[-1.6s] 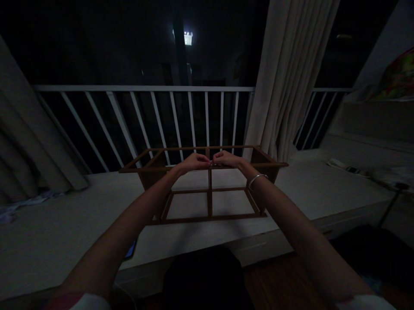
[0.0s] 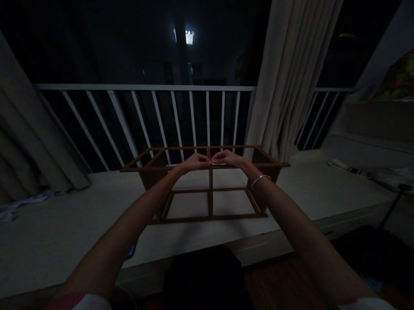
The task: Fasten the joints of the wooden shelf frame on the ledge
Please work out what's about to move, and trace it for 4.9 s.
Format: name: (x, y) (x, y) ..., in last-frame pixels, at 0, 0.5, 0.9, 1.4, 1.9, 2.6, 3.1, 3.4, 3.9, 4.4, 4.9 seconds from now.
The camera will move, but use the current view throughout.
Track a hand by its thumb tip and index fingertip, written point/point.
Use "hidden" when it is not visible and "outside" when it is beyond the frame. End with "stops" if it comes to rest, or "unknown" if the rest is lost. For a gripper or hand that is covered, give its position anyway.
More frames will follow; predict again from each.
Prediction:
small metal hex key: (213, 162) (213, 161) (213, 161) (213, 162) (213, 161) (214, 161) (213, 161) (213, 158) (213, 161) (211, 160) (213, 152)
right hand: (215, 164)/(213, 162) (214, 163)/(218, 161) (214, 162)/(218, 162) (214, 162)/(219, 163) (214, 163)/(219, 163) (215, 163)/(216, 165) (214, 163)/(215, 164) (215, 156)/(217, 159) (215, 162)/(215, 164) (214, 161)/(216, 162) (216, 154)/(216, 156)

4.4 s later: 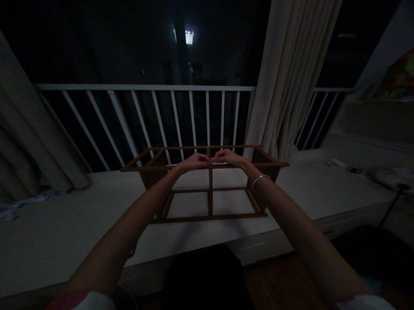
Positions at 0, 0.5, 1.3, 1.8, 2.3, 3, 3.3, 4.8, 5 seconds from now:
right hand: (214, 161)/(216, 162) (216, 154)/(216, 156) (214, 155)/(213, 156) (214, 157)/(212, 158) (213, 159)/(211, 159) (214, 157)/(213, 159) (213, 156)/(213, 159) (205, 152)/(209, 158) (205, 152)/(209, 159)

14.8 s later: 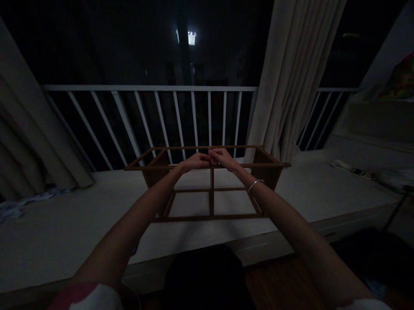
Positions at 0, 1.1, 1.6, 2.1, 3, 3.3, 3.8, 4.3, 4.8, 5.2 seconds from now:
left hand: (213, 165)/(213, 165) (212, 164)/(212, 165) (212, 164)/(211, 165) (212, 165)/(212, 165) (213, 165)/(214, 165) (213, 163)/(213, 164) (211, 158)/(211, 161) (208, 155)/(207, 159) (208, 154)/(208, 159) (205, 154)/(206, 158)

